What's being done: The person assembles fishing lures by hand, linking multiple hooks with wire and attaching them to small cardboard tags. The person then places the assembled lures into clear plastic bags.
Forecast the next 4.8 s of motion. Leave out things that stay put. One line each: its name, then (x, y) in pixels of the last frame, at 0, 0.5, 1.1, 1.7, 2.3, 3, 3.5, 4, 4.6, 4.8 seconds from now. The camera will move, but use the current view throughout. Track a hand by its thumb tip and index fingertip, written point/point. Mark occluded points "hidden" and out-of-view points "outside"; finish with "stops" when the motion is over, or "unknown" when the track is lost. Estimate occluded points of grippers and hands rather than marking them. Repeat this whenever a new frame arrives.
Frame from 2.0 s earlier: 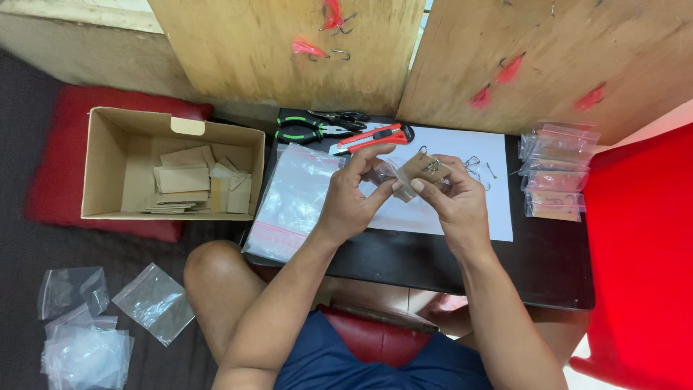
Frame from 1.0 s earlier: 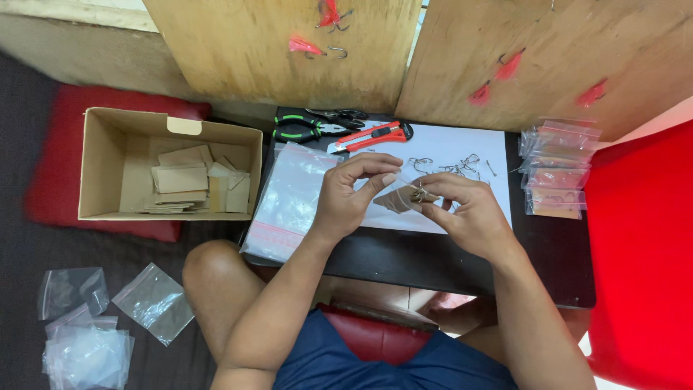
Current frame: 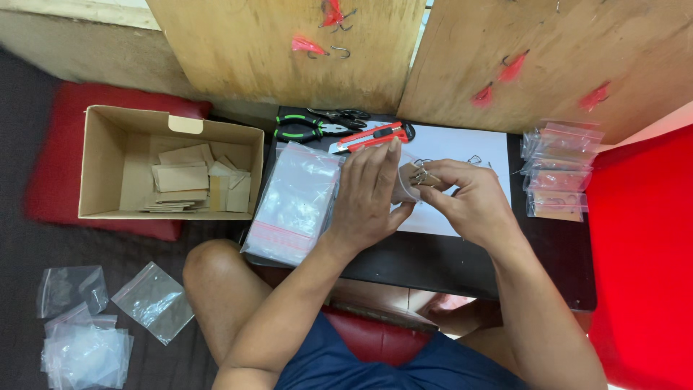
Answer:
cardboard tag with hooks: (415, 178) (413, 183) (413, 181) (413, 178) (413, 178) (417, 178) (405, 200) (403, 212) (408, 214) (410, 214)
small clear zip bag: (401, 187) (405, 191) (416, 195) (415, 175) (415, 175) (417, 177) (393, 205) (390, 215) (396, 220) (398, 220)
left hand: (414, 192)/(396, 141) (419, 195)/(399, 146) (423, 202)/(419, 160) (368, 162)/(392, 148) (363, 155)/(393, 147) (364, 157)/(389, 157) (393, 177)/(399, 171) (401, 184)/(405, 181) (408, 186)/(413, 184) (411, 185)/(415, 183)
right hand: (414, 185)/(410, 178) (409, 184)/(405, 192) (403, 184)/(416, 201) (438, 174)/(427, 173) (442, 175)/(436, 181) (454, 173)/(450, 190) (438, 190)/(439, 204) (433, 200)/(427, 207) (437, 198)/(427, 199) (438, 199)/(427, 200)

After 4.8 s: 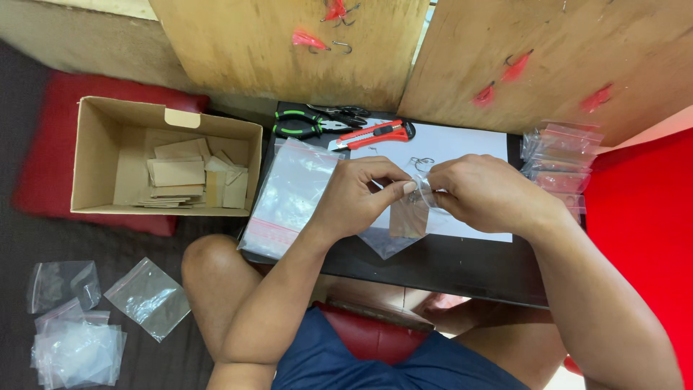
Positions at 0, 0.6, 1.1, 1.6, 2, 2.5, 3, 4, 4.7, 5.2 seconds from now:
cardboard tag with hooks: (409, 213) (415, 178) (414, 183) (404, 188) (393, 189) (413, 194) (422, 206) (414, 213) (407, 202) (407, 202)
small clear zip bag: (397, 219) (408, 186) (409, 189) (404, 184) (402, 169) (415, 171) (415, 188) (408, 198) (411, 189) (409, 190)
left hand: (411, 183)/(416, 182) (396, 172)/(401, 167) (409, 172)/(414, 161) (401, 159)/(406, 149) (393, 154)/(397, 143) (403, 173)/(397, 148) (414, 180)/(409, 164) (409, 169)/(408, 167) (404, 163)/(404, 158) (403, 164)/(406, 159)
right hand: (438, 198)/(427, 199) (447, 175)/(436, 179) (438, 176)/(431, 165) (435, 164)/(422, 163) (421, 182)/(425, 164) (431, 165)/(431, 161) (427, 177)/(428, 168) (430, 173)/(431, 166) (437, 167)/(438, 166) (425, 167)/(426, 165)

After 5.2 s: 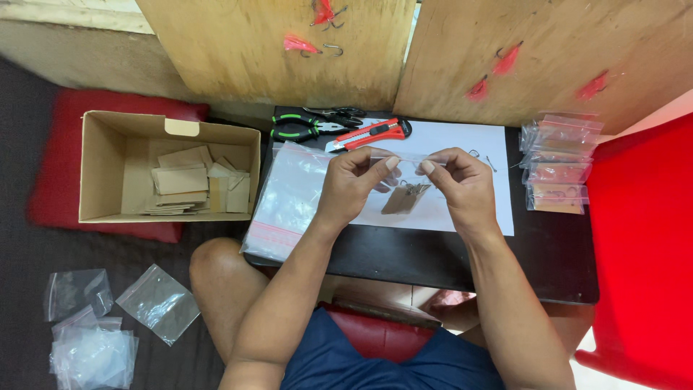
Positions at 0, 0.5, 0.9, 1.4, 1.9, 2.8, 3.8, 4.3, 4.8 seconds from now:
cardboard tag with hooks: (404, 198) (405, 199) (405, 194) (408, 196) (404, 195) (403, 191) (506, 126) (514, 121) (516, 120)
small clear zip bag: (405, 186) (404, 187) (403, 184) (405, 186) (402, 188) (400, 186) (507, 112) (509, 110) (520, 105)
left hand: (398, 161)/(400, 156) (398, 162)/(401, 158) (397, 162)/(396, 158) (399, 164)/(398, 159) (399, 163)/(397, 157) (397, 162)/(394, 162) (384, 150)/(385, 137) (382, 148)/(383, 137) (379, 148)/(377, 139)
right hand: (420, 163)/(422, 161) (414, 163)/(414, 161) (417, 163)/(418, 159) (414, 168)/(417, 165) (408, 167)/(408, 164) (405, 167)/(403, 165) (550, 93)/(535, 89) (547, 90)/(541, 85) (493, 148)/(492, 142)

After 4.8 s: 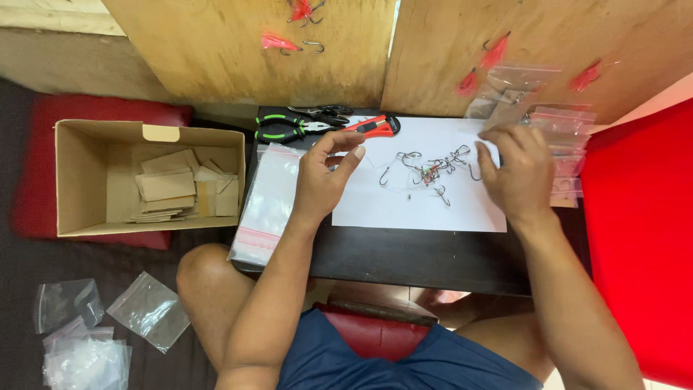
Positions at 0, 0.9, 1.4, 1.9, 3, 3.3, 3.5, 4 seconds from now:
tangle of linked fishing hooks: (431, 170) (431, 170) (440, 172) (431, 155) (404, 177) (408, 170) (414, 178) (424, 183)
left hand: (363, 149)/(361, 139) (340, 175)/(328, 136) (430, 170)/(432, 161) (414, 149)/(414, 144) (390, 162)/(402, 160) (389, 142)/(405, 132) (411, 145)/(415, 145) (436, 165)/(433, 161)
right hand: (483, 144)/(481, 138) (432, 182)/(432, 172) (442, 174)/(446, 160) (456, 168)/(463, 151) (426, 165)/(424, 161) (458, 145)/(457, 142) (456, 146)/(455, 145) (444, 149)/(445, 146)

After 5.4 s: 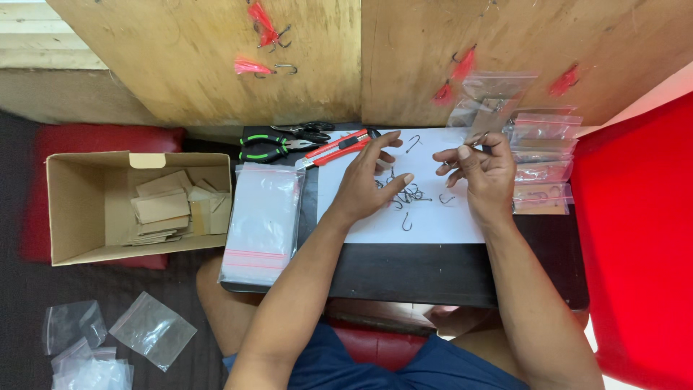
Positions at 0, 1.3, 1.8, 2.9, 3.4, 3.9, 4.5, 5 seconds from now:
left hand: (409, 177)/(397, 135) (409, 170)/(413, 165) (410, 173)/(407, 168) (402, 161)/(403, 160) (393, 160)/(403, 157) (403, 165)/(411, 157) (395, 179)/(401, 147) (395, 181)/(399, 178)
right hand: (465, 146)/(476, 141) (472, 144)/(455, 138) (446, 156)/(445, 145) (446, 161)/(444, 145) (455, 155)/(453, 151) (478, 143)/(473, 140) (485, 136)/(483, 130) (491, 137)/(490, 130)

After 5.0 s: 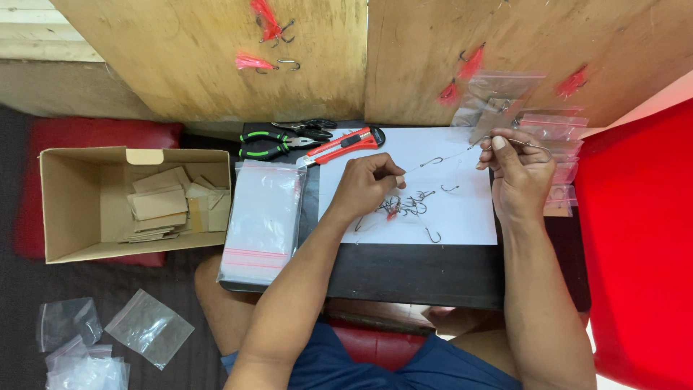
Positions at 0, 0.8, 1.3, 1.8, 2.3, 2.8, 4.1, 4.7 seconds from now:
left hand: (399, 181)/(403, 178) (395, 176)/(397, 168) (393, 167)/(392, 159) (388, 156)/(387, 149) (390, 157)/(388, 150) (402, 170)/(399, 163) (397, 165)/(393, 160) (384, 149)/(382, 146)
right hand: (496, 138)/(496, 130) (448, 153)/(451, 131) (433, 159)/(432, 151) (405, 199)/(399, 199) (406, 196)/(404, 186) (410, 188)/(405, 187) (400, 195)/(398, 196) (405, 196)/(405, 184)

